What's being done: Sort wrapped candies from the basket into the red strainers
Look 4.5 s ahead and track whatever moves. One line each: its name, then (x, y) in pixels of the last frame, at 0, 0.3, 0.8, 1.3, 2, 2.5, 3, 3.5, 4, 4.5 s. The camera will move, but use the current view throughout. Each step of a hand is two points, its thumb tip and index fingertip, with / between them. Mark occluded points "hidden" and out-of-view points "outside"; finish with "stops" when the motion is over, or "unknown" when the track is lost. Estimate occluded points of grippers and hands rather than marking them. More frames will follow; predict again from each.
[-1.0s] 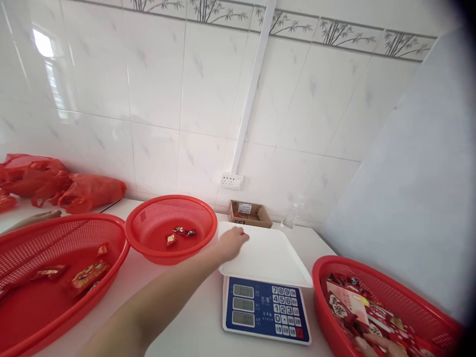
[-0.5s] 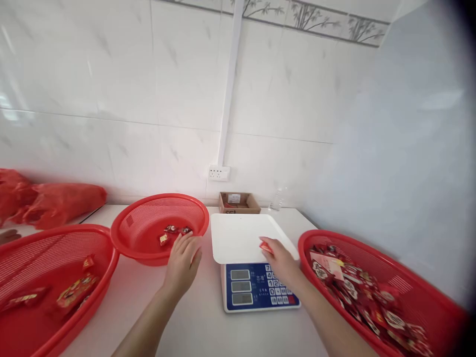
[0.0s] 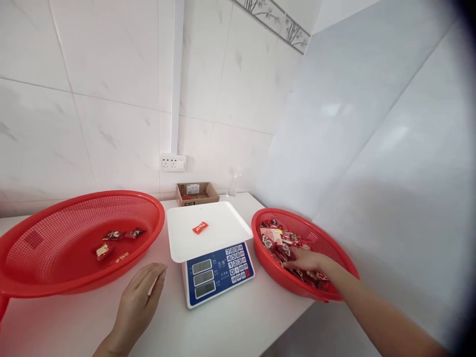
handful of red and white wrapped candies: hidden hidden hidden (282, 254) (224, 228) (207, 233) (202, 230) (199, 236) (196, 237) (200, 237)
right hand: (282, 260)/(280, 247) (274, 264)/(271, 246) (296, 259)/(285, 249) (281, 255)/(281, 255) (222, 232)/(220, 224) (211, 227)/(209, 217) (204, 214)/(200, 207) (205, 226)/(195, 220) (196, 227)/(195, 220) (206, 228)/(202, 221)

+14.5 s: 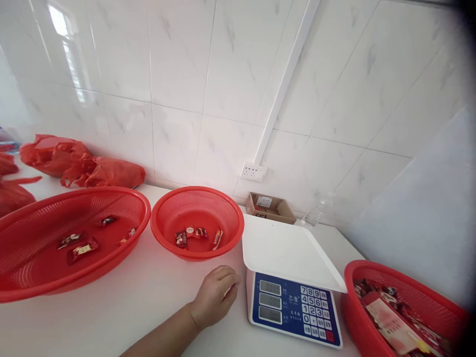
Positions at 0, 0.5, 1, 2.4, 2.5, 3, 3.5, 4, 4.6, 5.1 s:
handful of red wrapped candies: hidden hidden hidden (423, 331) (426, 335) (433, 319) (280, 246) (280, 246) (282, 252) (285, 249)

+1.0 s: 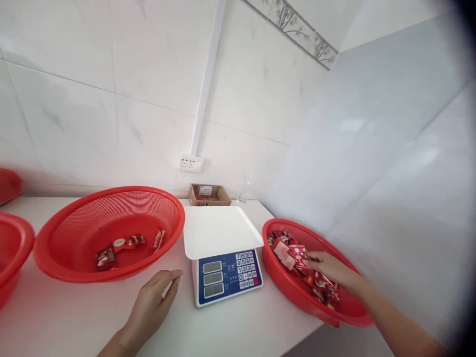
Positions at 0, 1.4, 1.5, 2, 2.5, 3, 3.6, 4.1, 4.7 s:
handful of red wrapped candies: hidden (298, 254) (299, 256) (301, 245) (217, 230) stops

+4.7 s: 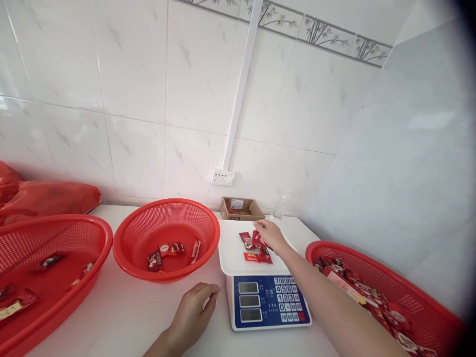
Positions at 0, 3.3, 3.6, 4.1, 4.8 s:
red and white candy packets: hidden hidden (316, 251) (263, 241) (255, 248)

